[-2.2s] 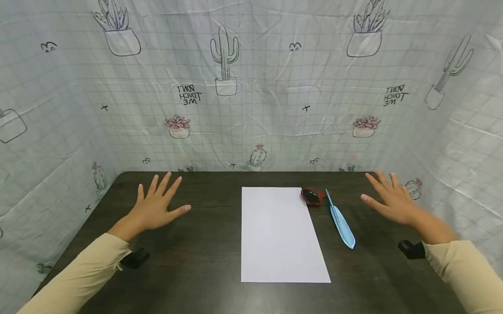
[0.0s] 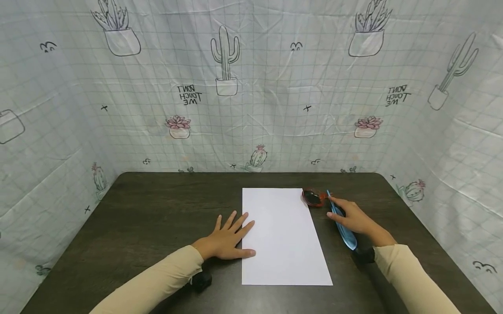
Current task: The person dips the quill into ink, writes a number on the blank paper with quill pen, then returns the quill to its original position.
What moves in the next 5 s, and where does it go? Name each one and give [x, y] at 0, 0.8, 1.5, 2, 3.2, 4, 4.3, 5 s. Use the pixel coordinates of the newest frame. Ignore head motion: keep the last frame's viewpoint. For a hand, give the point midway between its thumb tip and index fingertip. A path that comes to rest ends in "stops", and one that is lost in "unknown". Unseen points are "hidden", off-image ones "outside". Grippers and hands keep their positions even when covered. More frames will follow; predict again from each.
blue feather quill pen: [342, 223] [341, 222] [339, 214] [341, 206] [363, 202] [355, 196] [349, 189] [340, 184]
right hand: [336, 204] [336, 203] [342, 191] [345, 192] [343, 195] [332, 194] [329, 194] [326, 195]

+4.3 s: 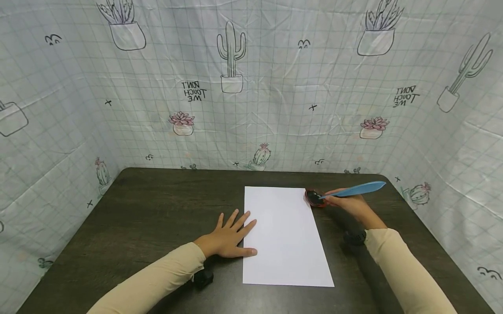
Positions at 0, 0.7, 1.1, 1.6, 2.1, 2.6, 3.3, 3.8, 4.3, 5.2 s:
blue feather quill pen: [354, 190] [344, 185] [342, 184] [341, 182] [341, 182] [341, 183] [343, 183] [339, 185] [322, 191] [307, 194]
right hand: [333, 195] [329, 196] [329, 196] [329, 195] [329, 195] [329, 195] [329, 194] [323, 192] [307, 198] [296, 202]

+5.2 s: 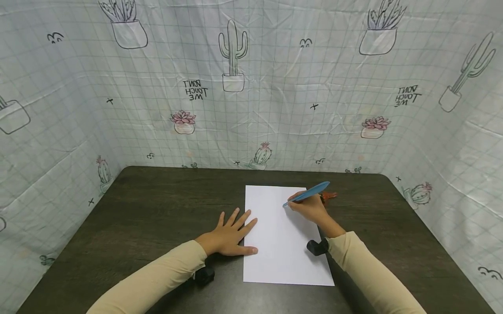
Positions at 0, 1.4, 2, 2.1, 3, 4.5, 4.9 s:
blue feather quill pen: [308, 194] [303, 198] [301, 201] [300, 201] [301, 211] [318, 215] [320, 212]
right hand: [296, 202] [292, 206] [288, 209] [288, 210] [287, 221] [304, 226] [305, 221]

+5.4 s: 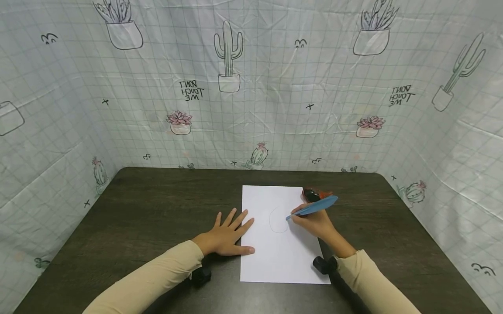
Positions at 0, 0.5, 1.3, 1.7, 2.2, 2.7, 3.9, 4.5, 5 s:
blue feather quill pen: [313, 208] [307, 207] [301, 212] [300, 213] [300, 214] [302, 208] [340, 200] [330, 207] [328, 212]
right hand: [299, 214] [293, 213] [286, 218] [284, 220] [284, 221] [283, 214] [323, 193] [333, 194] [335, 189]

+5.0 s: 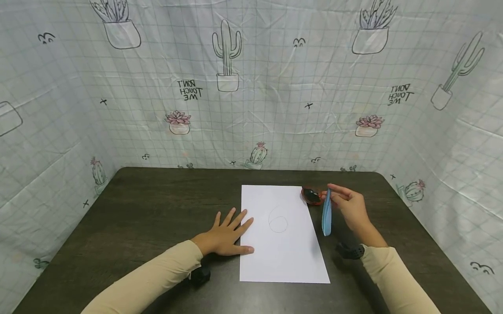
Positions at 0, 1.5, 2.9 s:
blue feather quill pen: [327, 212] [341, 220] [342, 222]

